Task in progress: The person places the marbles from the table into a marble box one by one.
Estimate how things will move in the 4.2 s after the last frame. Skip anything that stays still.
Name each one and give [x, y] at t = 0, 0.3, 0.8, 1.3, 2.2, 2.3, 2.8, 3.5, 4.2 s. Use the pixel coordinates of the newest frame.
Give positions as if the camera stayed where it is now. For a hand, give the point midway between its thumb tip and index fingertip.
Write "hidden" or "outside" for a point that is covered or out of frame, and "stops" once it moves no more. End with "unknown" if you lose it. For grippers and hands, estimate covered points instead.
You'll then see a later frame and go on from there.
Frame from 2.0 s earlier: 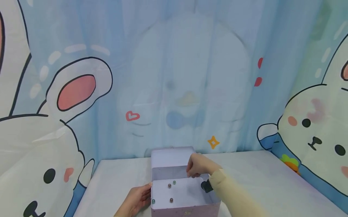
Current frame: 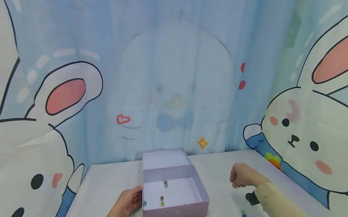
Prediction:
blue glass marble: hidden hidden hidden [171, 183] [163, 191] stops
right hand: [240, 182] [224, 174] [196, 170] [178, 179] [171, 186] [171, 186] [178, 179] [231, 177] [248, 203]

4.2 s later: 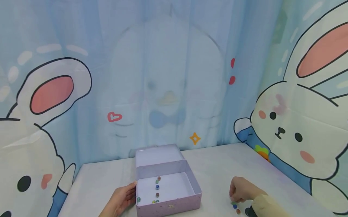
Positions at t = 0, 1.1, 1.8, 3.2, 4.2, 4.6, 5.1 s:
green glass marble: [233, 203] hidden hidden [155, 197] stops
right hand: [238, 194] [232, 177] [191, 166] [165, 181] [217, 162] [241, 187] [239, 198]

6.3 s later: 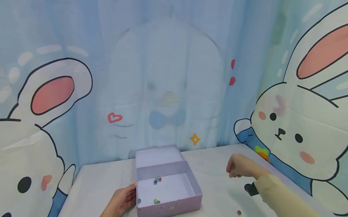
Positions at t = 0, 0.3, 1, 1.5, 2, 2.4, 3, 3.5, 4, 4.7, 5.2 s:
dark blue glass marble: hidden hidden [165, 178] [159, 183] [160, 183] [156, 188] stops
brown glass marble: [239, 212] [239, 212] [239, 212] [239, 212] [239, 212] [239, 212] [239, 212] [239, 212] [238, 213] [230, 192] [180, 170]
right hand: [236, 172] [211, 166] [173, 174] [167, 178] [169, 178] [168, 176] [213, 167] [245, 200] [243, 207] [236, 189] [188, 167]

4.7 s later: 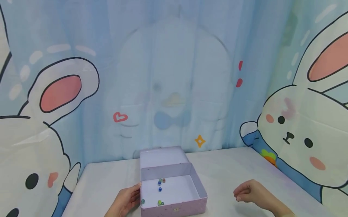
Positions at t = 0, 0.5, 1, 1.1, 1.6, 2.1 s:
brown glass marble: [235, 196] [184, 172] [164, 180] [165, 181] [162, 188] [160, 197]
right hand: [241, 193] [193, 169] [174, 177] [174, 178] [169, 183] [168, 187]

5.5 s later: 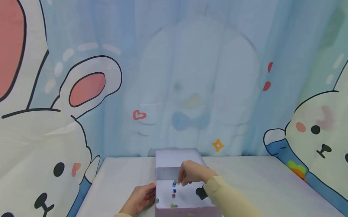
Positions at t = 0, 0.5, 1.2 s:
blue glass marble: [180, 183] [175, 194] [175, 194]
right hand: [191, 182] [184, 183] [190, 181]

